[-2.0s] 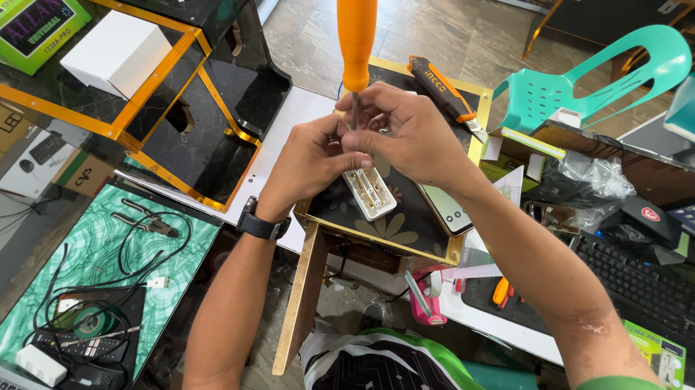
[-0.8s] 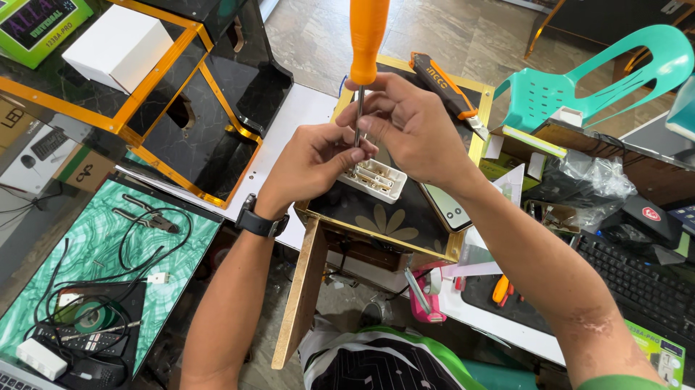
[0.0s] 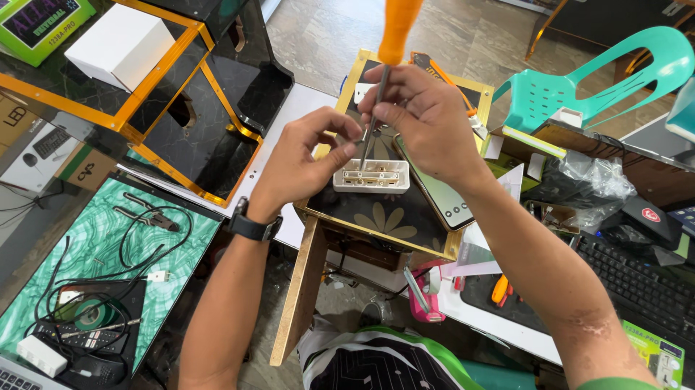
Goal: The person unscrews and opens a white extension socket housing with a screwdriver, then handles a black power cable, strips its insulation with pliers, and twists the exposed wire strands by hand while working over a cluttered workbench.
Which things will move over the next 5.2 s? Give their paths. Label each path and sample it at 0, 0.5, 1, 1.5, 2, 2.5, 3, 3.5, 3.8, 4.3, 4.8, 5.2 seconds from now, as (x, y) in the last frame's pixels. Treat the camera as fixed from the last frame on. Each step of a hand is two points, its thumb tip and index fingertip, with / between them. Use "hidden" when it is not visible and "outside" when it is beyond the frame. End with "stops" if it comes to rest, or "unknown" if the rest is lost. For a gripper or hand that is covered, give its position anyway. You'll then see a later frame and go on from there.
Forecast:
orange-handled screwdriver: (390, 56) (426, 45) (442, 55) (445, 55) (519, 64) (521, 119) (506, 154) (597, 262) (572, 306) (512, 325) (510, 315) (514, 313)
white extension socket housing: (371, 177) (377, 177) (378, 181) (379, 183) (371, 183) (371, 183) (369, 191) (446, 317) (501, 362) (505, 362) (477, 361) (460, 358)
left hand: (358, 149)/(357, 135) (356, 178)/(366, 179) (350, 183)/(364, 182) (349, 179)/(368, 171) (385, 117)/(387, 116) (401, 124)/(402, 120) (358, 216)/(363, 175) (433, 357)/(444, 300) outside/(512, 356) outside/(503, 349) outside/(474, 355) (474, 389)/(455, 351)
right hand: (379, 109)/(368, 78) (409, 94)/(401, 66) (429, 102)/(426, 75) (435, 106)/(432, 78) (532, 108)/(531, 82) (549, 156)/(543, 143) (507, 201)/(505, 187) (571, 319)/(576, 311) (583, 348)/(589, 338) (546, 353)/(544, 338) (542, 335)/(543, 324) (532, 342)/(546, 320)

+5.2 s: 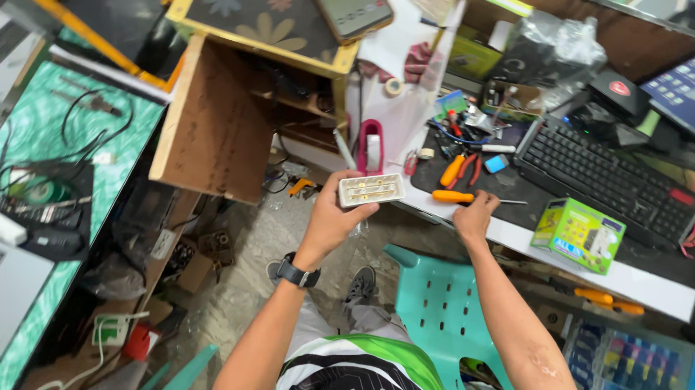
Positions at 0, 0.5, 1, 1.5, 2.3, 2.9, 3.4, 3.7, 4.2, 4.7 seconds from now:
white extension socket housing: (371, 190) (300, 204) (132, 219) (3, 178) outside outside outside outside outside outside
black and grey wire-stripping pliers: (91, 100) (91, 100) (91, 100) (91, 100) (85, 98) (40, 80) (55, 2) outside outside outside
left hand: (375, 208)/(362, 177) (300, 227)/(282, 193) (127, 240)/(101, 210) outside outside outside outside outside outside outside
right hand: (464, 203)/(481, 183) (385, 159)/(386, 154) (171, 215)/(165, 211) (49, 135)/(52, 130) (39, 103)/(35, 88) outside outside outside outside outside

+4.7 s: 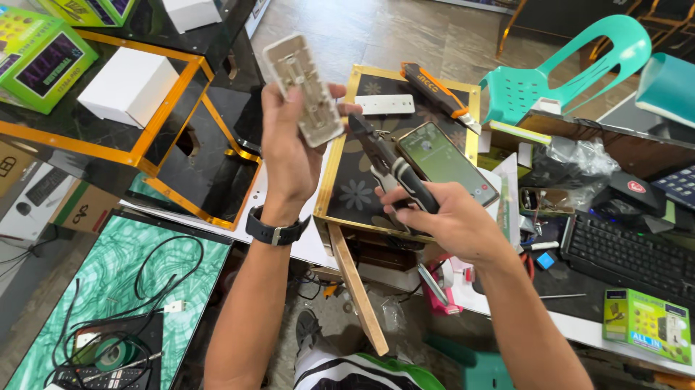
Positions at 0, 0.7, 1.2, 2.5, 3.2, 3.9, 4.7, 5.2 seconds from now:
white extension socket housing: (303, 90) (354, 78) (376, 83) (376, 83) (347, 76) (344, 90) (328, 83) (349, 76)
black and grey wire-stripping pliers: (389, 165) (395, 175) (403, 177) (400, 176) (396, 175) (395, 183) (399, 185) (402, 182)
left hand: (288, 93)/(304, 84) (329, 82)/(374, 68) (352, 93)/(398, 77) (352, 97)/(395, 84) (310, 81)/(377, 81) (306, 100)/(376, 87) (280, 82)/(360, 78) (307, 75)/(379, 80)
right hand: (401, 216)/(389, 205) (404, 220)/(395, 210) (410, 223)/(404, 210) (411, 224)/(402, 212) (418, 228)/(414, 223) (425, 240)/(392, 216) (427, 242)/(395, 222) (429, 234)/(409, 224)

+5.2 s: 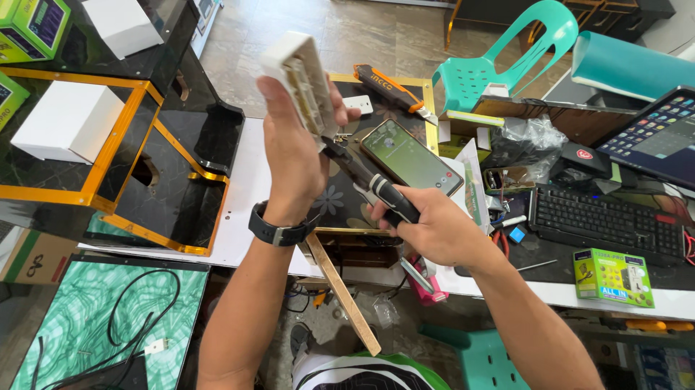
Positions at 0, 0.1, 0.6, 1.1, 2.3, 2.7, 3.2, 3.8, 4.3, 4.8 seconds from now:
white extension socket housing: (300, 87) (293, 90) (293, 115) (273, 116) (343, 193) (312, 192) (312, 192) (312, 192) (312, 192) (341, 196)
black and grey wire-stripping pliers: (370, 181) (371, 182) (372, 184) (371, 185) (361, 160) (313, 144) (108, 131) (70, 103) (53, 116) (53, 116)
left hand: (258, 90)/(331, 87) (240, 82)/(316, 85) (258, 105)/(301, 99) (227, 107)/(283, 105) (345, 218)/(314, 176) (316, 174)/(306, 144) (113, 141)/(113, 122) (72, 122)/(30, 111) (179, 136)/(166, 106) (324, 207)/(328, 183)
right hand: (402, 227)/(382, 221) (405, 227)/(388, 221) (404, 238)/(382, 230) (407, 225)/(390, 201) (376, 202)/(377, 168) (321, 199)/(336, 154) (139, 197)/(133, 138) (184, 165)/(192, 145) (302, 152)/(305, 142) (396, 184)/(392, 176)

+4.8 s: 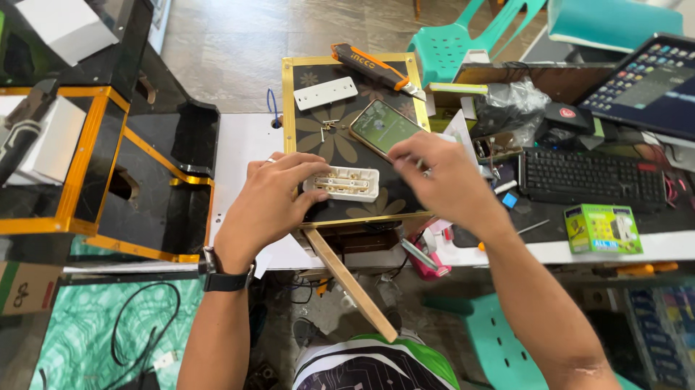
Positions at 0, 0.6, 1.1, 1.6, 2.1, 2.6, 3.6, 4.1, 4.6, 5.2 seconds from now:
white extension socket housing: (342, 183) (324, 184) stops
black power cable: (147, 330) (147, 330) (147, 330) (104, 369) (116, 361) outside (140, 321) (162, 232) (295, 232) (188, 220)
left hand: (326, 196)/(327, 171) (248, 254)/(245, 246) outside outside outside outside outside/(26, 345) (137, 298)/(151, 260) (285, 265)/(291, 242) (170, 245)/(153, 220)
right hand: (398, 164)/(392, 156) (302, 219)/(297, 207) (85, 372)/(85, 358) outside outside outside (176, 374)/(191, 376) (228, 352)/(228, 320) (284, 267)/(281, 241) (142, 249)/(125, 244)

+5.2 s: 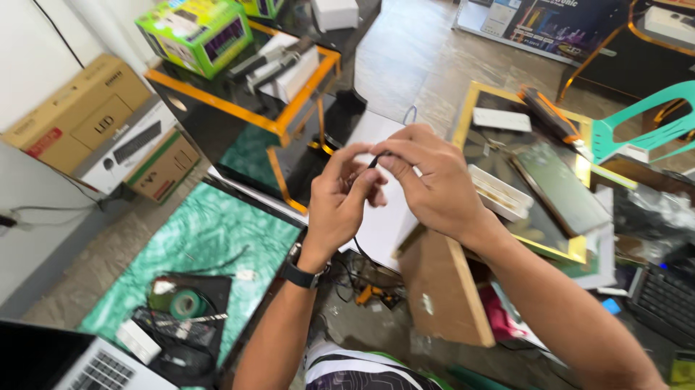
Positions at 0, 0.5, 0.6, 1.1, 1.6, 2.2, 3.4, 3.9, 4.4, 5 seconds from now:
black and grey wire-stripping pliers: (271, 65) (271, 65) (271, 65) (276, 59) (289, 22) (540, 155) (501, 186) (515, 191) (522, 195) (526, 182)
black power cable: (371, 166) (268, 134) (255, 130) (258, 126) (273, 130) (434, 165) (457, 157) (473, 150) (489, 132) (464, 125)
left hand: (371, 172)/(368, 150) (263, 140)/(270, 139) (252, 135)/(258, 130) (253, 130)/(260, 123) (269, 133)/(273, 127) (431, 168)/(435, 164) (460, 158)/(460, 157) (479, 149)/(478, 148) (495, 129)/(493, 128) (451, 87)/(460, 87)
right hand: (385, 158)/(377, 150) (270, 66)/(273, 99) (268, 63)/(266, 100) (261, 73)/(264, 97) (283, 52)/(275, 63) (514, 209)/(515, 191) (525, 241)/(511, 202) (529, 230)/(517, 196) (539, 252)/(515, 235) (536, 229)/(521, 206)

